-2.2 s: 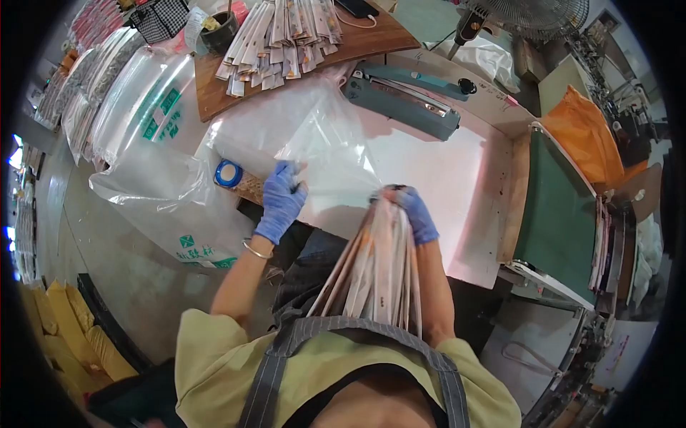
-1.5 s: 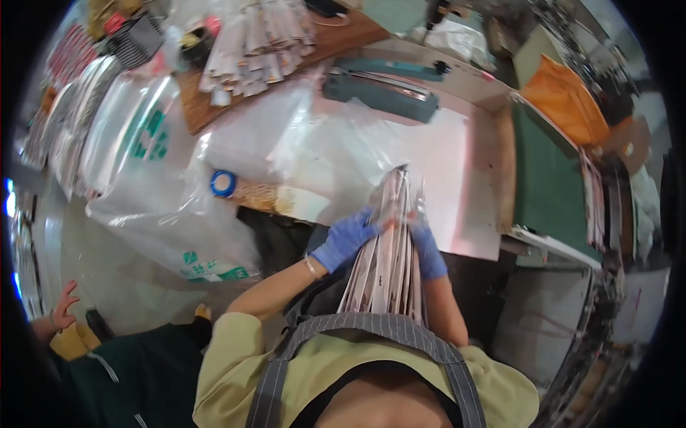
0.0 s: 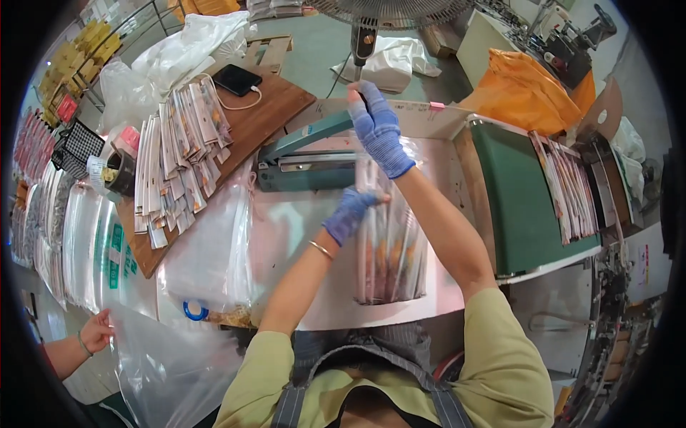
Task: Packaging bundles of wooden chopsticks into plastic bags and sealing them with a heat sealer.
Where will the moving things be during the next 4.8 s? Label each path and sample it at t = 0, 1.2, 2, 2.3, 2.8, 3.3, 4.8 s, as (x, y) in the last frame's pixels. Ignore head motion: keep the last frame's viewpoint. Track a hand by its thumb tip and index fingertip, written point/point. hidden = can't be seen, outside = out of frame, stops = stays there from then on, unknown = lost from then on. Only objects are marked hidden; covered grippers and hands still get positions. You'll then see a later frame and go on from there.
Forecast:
bundle of wrapped chopsticks: (390, 238) (327, 261) (317, 258) stops
bundle of wrapped chopsticks: (565, 187) (565, 187) (565, 187) (565, 187) (520, 189) (519, 192) (480, 229)
clear plastic bag: (390, 230) (325, 256) (317, 258) stops
clear plastic bag: hidden (220, 243) (262, 233) (265, 244) stops
teal heat sealer: (316, 160) (345, 155) stops
left hand: (386, 197)/(384, 190) (260, 256)/(255, 250) (251, 267)/(240, 241) (270, 302)/(273, 284) (401, 204)/(393, 184) (431, 224)/(434, 205) (443, 284)/(420, 179)
right hand: (360, 95)/(364, 86) (314, 277)/(319, 253) (293, 256)/(303, 236) (323, 237)/(336, 188) (578, 199)/(585, 202) (590, 196)/(598, 203) (447, 276)/(467, 206)

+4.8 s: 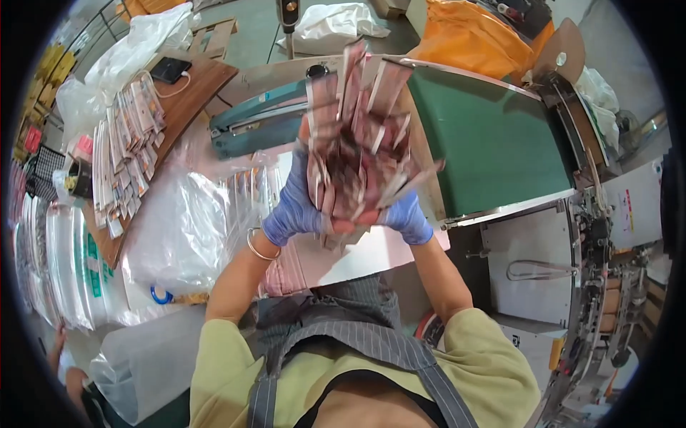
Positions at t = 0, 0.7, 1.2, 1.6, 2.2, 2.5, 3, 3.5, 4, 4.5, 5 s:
bundle of wrapped chopsticks: (263, 214) (263, 214) (263, 214) (263, 214) (263, 214) (263, 214) (263, 214) (263, 214) (263, 214) (315, 293) (103, 347)
bundle of wrapped chopsticks: (359, 155) (312, 313) (264, 330) (320, 301) (301, 243) (217, 260) (283, 202) (278, 171) (268, 185) (295, 277) (75, 377)
clear plastic bag: (263, 214) (263, 214) (263, 214) (263, 214) (263, 214) (263, 214) (263, 214) (263, 214) (263, 214) (315, 293) (103, 347)
clear plastic bag: (204, 219) (204, 219) (204, 243) (323, 209) (336, 204) (295, 184) (321, 173) (299, 168) (291, 180) (312, 266) (72, 297)
left hand: (355, 227)/(310, 124) (287, 265)/(287, 256) (236, 294)/(227, 279) (334, 251)/(346, 249) (302, 232)/(298, 219) (246, 159)/(245, 154) (326, 204)/(321, 172) (277, 149)/(280, 151) (269, 161)/(273, 163) (289, 279)/(261, 263) (144, 388)/(131, 389)
right hand: (360, 218)/(378, 144) (302, 235)/(291, 240) (239, 240)/(226, 235) (342, 215)/(314, 212) (396, 232)/(393, 213) (371, 170)/(379, 165) (309, 109)/(306, 97) (316, 74)/(314, 73) (318, 90)/(320, 88) (336, 273)/(333, 253) (98, 359)/(67, 332)

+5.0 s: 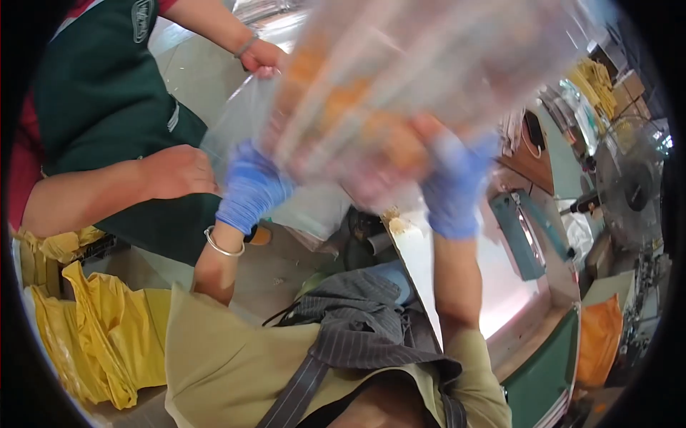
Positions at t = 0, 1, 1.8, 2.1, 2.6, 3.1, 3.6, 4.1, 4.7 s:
bundle of wrapped chopsticks: (568, 399) (568, 399) (551, 393) (548, 390) (560, 392) (560, 392) (560, 392) (560, 392) (552, 379)
left hand: (306, 157)/(297, 135) (456, 265)/(463, 256) (484, 229)/(491, 207) (473, 226)/(480, 209) (493, 287)/(507, 277) (502, 303)/(514, 291) (503, 302)/(515, 291) (503, 303)/(514, 291) (501, 324)/(513, 310)
right hand: (420, 127)/(455, 90) (478, 218)/(489, 204) (553, 408)/(555, 412) (564, 392)/(565, 394) outside outside outside outside outside

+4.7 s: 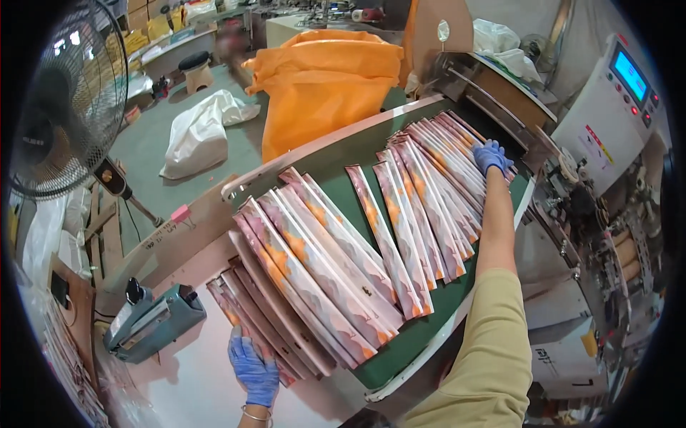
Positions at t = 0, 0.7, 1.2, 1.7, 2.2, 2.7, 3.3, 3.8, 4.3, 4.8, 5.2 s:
bundle of wrapped chopsticks: (359, 246) (246, 356) (208, 421) hidden hidden hidden outside outside outside hidden hidden
left hand: (267, 347)/(244, 329) (227, 294)/(221, 283) (223, 364)/(224, 344) outside/(165, 416) outside outside outside outside outside outside outside
right hand: (478, 143)/(491, 140) (232, 288)/(266, 259) (230, 350)/(229, 346) outside/(196, 411) outside outside outside outside outside outside outside

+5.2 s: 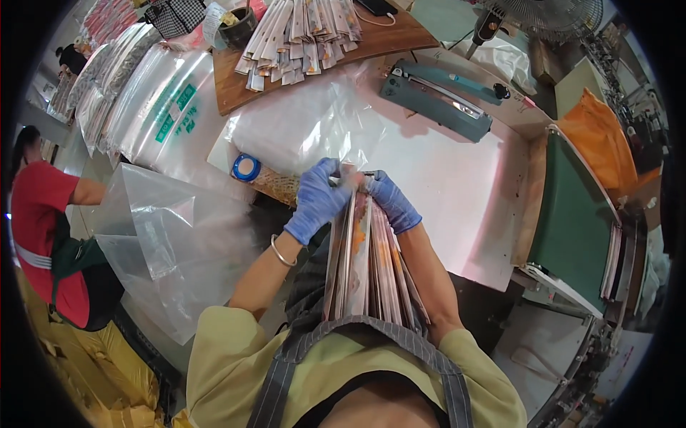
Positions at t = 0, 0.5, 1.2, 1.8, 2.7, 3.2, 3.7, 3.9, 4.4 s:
bundle of wrapped chopsticks: (364, 257) (368, 262) (377, 270) (417, 271) (476, 188) (463, 184) (434, 157) (434, 159) (382, 176)
clear plastic bag: (322, 134) (318, 131) (324, 143) (438, 228) (482, 181) (465, 170) (435, 152) (435, 155) (382, 173)
left hand: (347, 167)/(342, 171) (355, 189)/(333, 178) (334, 188)/(341, 154) (402, 254)/(435, 254) (470, 159)/(474, 145) (475, 156)/(471, 139) (425, 141)/(420, 136) (390, 202)/(388, 192) (302, 125)/(297, 121)
right hand: (360, 179)/(354, 191) (369, 183)/(360, 193) (398, 192)/(381, 192) (447, 259)/(429, 248) (508, 170)/(528, 152) (501, 76)/(507, 75) (493, 103)/(492, 101) (493, 104)/(491, 102) (391, 168)/(403, 151)

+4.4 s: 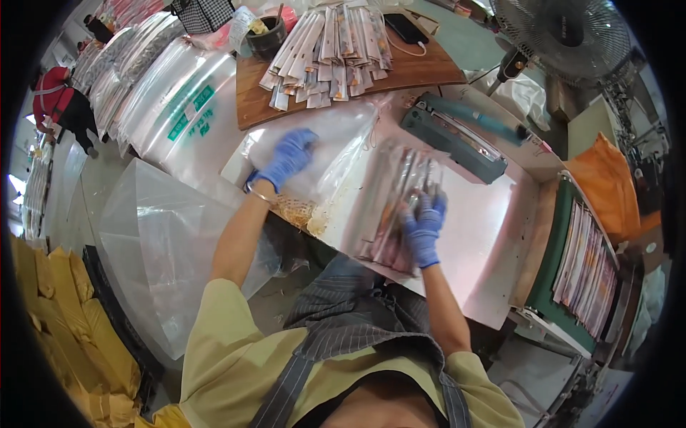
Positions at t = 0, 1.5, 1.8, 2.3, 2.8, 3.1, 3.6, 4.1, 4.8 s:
bundle of wrapped chopsticks: (586, 267) (586, 267) (586, 267) (573, 259) (535, 237) (509, 229) (556, 251) (461, 329) (404, 305)
clear plastic bag: (316, 150) (378, 162) (357, 161) (357, 161) (357, 161) (357, 161) (357, 161) (357, 161) (424, 151)
left hand: (326, 151)/(321, 147) (362, 209)/(377, 191) (467, 235)/(478, 212) (486, 229)/(496, 213) (522, 204)/(495, 182) (506, 216)/(489, 196) (484, 249)/(499, 197) (443, 257)/(448, 261) (395, 251)/(410, 256)
right hand: (408, 204)/(422, 189) (453, 190)/(470, 181) (539, 236)/(553, 221) (601, 295)/(600, 301) (537, 209)/(539, 216) (514, 211)/(501, 212) (474, 278)/(528, 228) (461, 252)/(445, 236) (420, 232)/(417, 208)

